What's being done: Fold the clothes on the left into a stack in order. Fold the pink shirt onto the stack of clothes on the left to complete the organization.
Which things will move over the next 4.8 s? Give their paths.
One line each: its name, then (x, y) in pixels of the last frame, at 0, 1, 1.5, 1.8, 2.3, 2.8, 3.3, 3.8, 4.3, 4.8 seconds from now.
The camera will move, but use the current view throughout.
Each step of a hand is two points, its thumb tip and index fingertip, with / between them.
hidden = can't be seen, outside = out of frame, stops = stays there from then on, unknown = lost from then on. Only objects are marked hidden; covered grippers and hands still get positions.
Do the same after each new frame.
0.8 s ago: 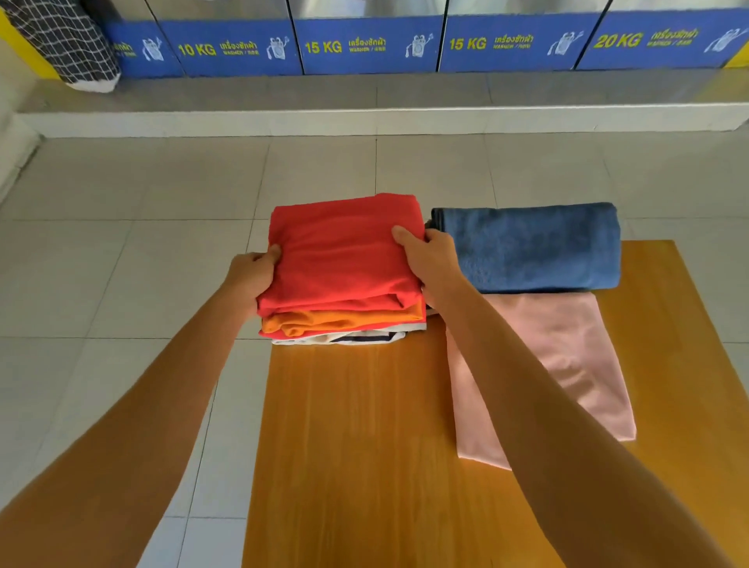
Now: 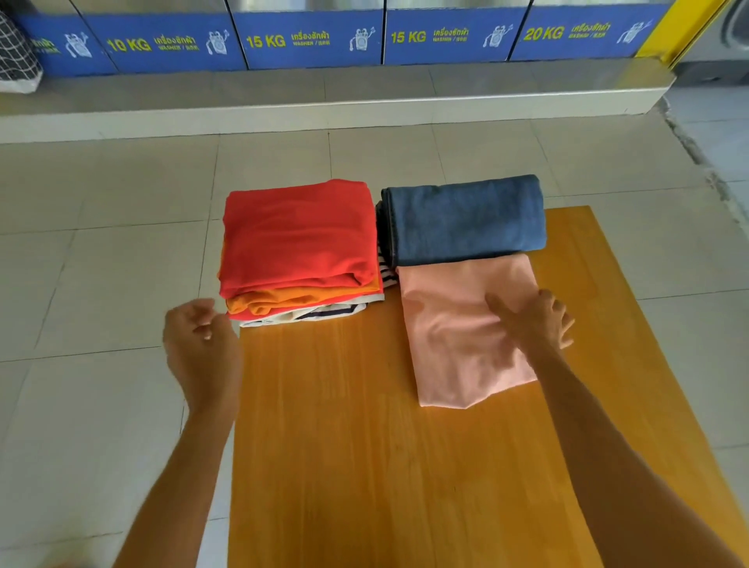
folded pink shirt: (472, 330) (356, 557) (372, 552) (372, 557) (370, 547) (368, 550) outside outside (299, 314) (296, 238)
left hand: (216, 318)/(211, 303) (278, 520)/(281, 507) outside outside outside outside (334, 537)/(298, 507) (289, 537)/(290, 520) (194, 253)/(211, 268) (224, 223)/(234, 244)
right hand: (488, 297)/(537, 299) (401, 503)/(426, 496) (413, 516)/(437, 509) (412, 512)/(438, 504) (414, 509)/(441, 494) (411, 514)/(435, 502) (428, 527)/(437, 548) (432, 512)/(435, 498) (382, 228)/(381, 254) (360, 213)/(361, 226)

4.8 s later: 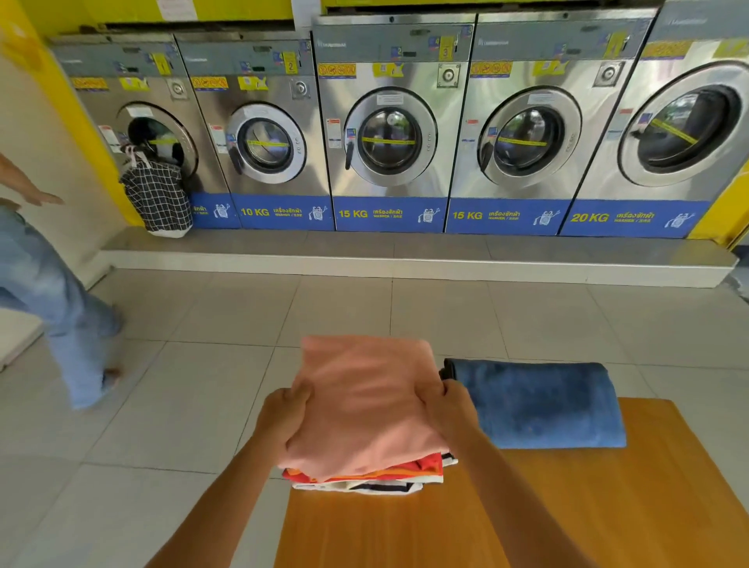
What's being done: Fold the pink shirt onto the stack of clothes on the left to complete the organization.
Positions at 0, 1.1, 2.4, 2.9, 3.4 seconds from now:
left hand: (305, 382)/(308, 400) (355, 383)/(333, 353) (378, 400)/(365, 360) (377, 388)/(368, 363) (338, 362)/(324, 345)
right hand: (427, 387)/(427, 399) (415, 377)/(430, 353) (370, 361)/(369, 344) (390, 374)/(397, 340) (387, 386)/(398, 353)

